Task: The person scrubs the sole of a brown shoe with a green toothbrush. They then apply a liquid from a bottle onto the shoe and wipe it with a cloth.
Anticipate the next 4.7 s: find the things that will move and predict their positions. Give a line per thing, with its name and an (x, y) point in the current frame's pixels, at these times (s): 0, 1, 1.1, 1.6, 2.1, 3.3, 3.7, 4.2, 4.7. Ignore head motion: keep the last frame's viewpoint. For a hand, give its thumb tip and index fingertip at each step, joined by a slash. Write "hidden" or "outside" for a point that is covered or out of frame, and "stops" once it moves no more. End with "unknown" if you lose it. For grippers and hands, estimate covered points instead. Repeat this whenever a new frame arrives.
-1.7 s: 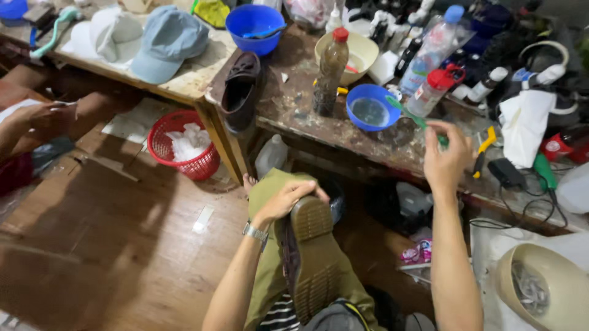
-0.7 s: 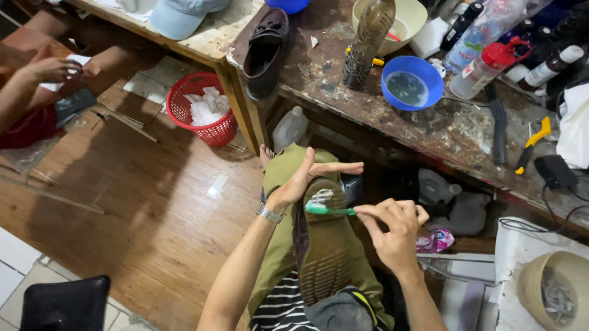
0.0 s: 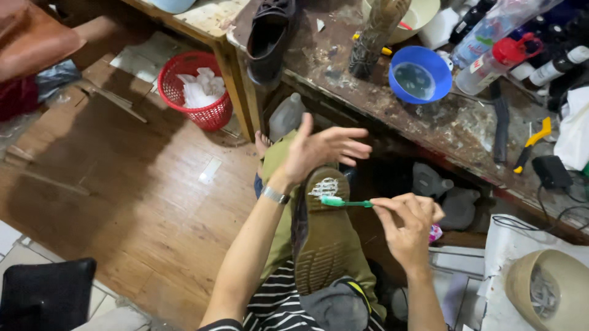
green toothbrush: (359, 203) (362, 184) (350, 192) (354, 206) (349, 209) (369, 211) (353, 211) (373, 211) (352, 210)
left hand: (303, 114)/(366, 131) (318, 122)/(371, 148) (319, 122)/(372, 148) (319, 122)/(372, 148) (323, 125)/(373, 149) (333, 127)/(378, 155) (331, 127)/(377, 154) (332, 126)/(375, 155) (328, 125)/(374, 150)
right hand: (374, 206)/(373, 203) (379, 189)/(378, 186) (366, 196)/(365, 193) (367, 209)/(367, 206) (363, 212)/(362, 208) (383, 213)/(381, 208) (367, 214)/(364, 208) (388, 214)/(384, 210) (366, 212)/(364, 208)

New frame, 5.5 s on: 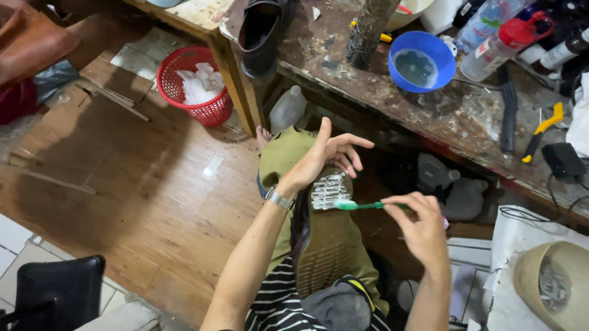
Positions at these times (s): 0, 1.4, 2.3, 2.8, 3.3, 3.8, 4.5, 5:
green toothbrush: (372, 206) (376, 206) (356, 204) (372, 200) (357, 203) (367, 197) (359, 195) (374, 191)
right hand: (385, 210)/(383, 204) (392, 208)/(387, 202) (368, 206)/(367, 201) (385, 205)/(384, 200) (372, 203)/(369, 200) (382, 201)/(379, 197) (372, 200)/(371, 198) (388, 197)/(388, 192)

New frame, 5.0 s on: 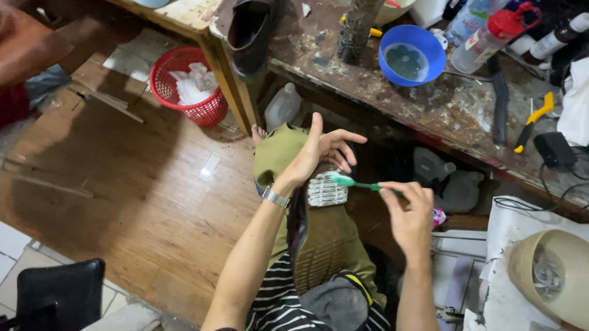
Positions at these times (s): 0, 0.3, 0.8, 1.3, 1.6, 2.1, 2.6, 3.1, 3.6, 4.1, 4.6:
green toothbrush: (367, 186) (364, 186) (350, 186) (349, 188) (358, 191) (353, 196) (353, 194) (363, 195) (358, 200) (349, 200) (363, 194)
right hand: (380, 191)/(380, 187) (378, 189)/(377, 186) (362, 192)/(361, 188) (361, 195)/(360, 191) (371, 196)/(369, 192) (366, 199)/(363, 195) (364, 199)/(361, 194) (375, 200)/(371, 195) (370, 204)/(368, 199) (361, 204)/(357, 199) (376, 200)/(372, 195)

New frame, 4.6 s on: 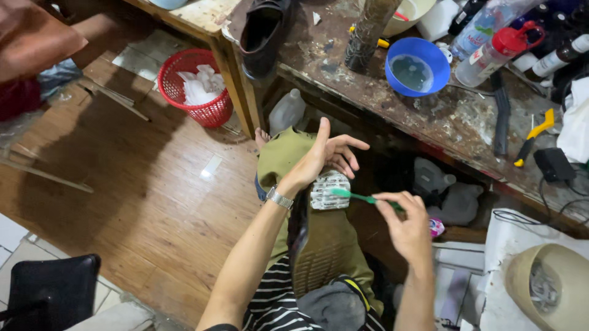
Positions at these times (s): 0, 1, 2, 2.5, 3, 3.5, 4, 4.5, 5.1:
green toothbrush: (364, 198) (347, 205) (350, 208) (355, 202) (358, 208) (357, 208) (369, 209) (372, 203) (371, 191)
right hand: (377, 204)/(374, 199) (360, 209)/(355, 204) (362, 210)/(359, 206) (368, 207)/(363, 202) (372, 213)/(368, 207) (372, 209)/(368, 205) (382, 209)/(380, 204) (384, 206)/(382, 201) (382, 197)/(380, 191)

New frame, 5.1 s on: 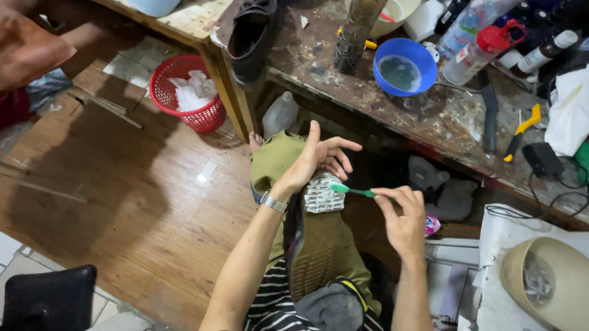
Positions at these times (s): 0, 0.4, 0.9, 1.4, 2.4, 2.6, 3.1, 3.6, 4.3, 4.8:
green toothbrush: (364, 192) (359, 188) (355, 185) (351, 194) (365, 208) (346, 210) (362, 211) (340, 216) (352, 213) (353, 213)
right hand: (375, 197)/(373, 192) (370, 195)/(369, 189) (369, 190)/(367, 185) (366, 196)/(362, 191) (379, 211)/(376, 206) (359, 211)/(356, 207) (377, 213)/(374, 208) (352, 217)/(350, 212) (363, 214)/(361, 210) (371, 214)/(367, 208)

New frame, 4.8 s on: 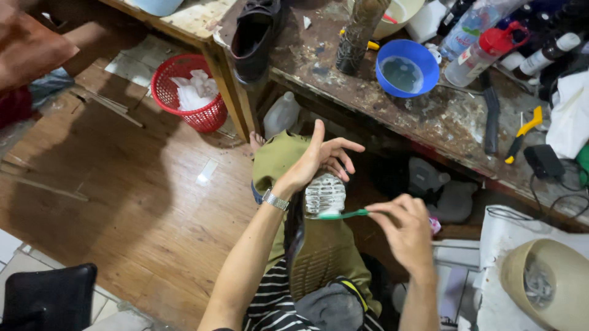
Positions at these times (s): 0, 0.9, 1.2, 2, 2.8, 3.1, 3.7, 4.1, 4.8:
green toothbrush: (353, 213) (365, 208) (366, 204) (352, 196) (358, 187) (370, 192) (358, 186) (342, 193) (355, 198)
right hand: (371, 214)/(368, 208) (377, 209)/(376, 204) (379, 205)/(377, 200) (363, 199)/(361, 194) (370, 191)/(369, 186) (383, 198)/(381, 193) (369, 192)/(368, 187) (355, 197)/(352, 193) (367, 201)/(365, 195)

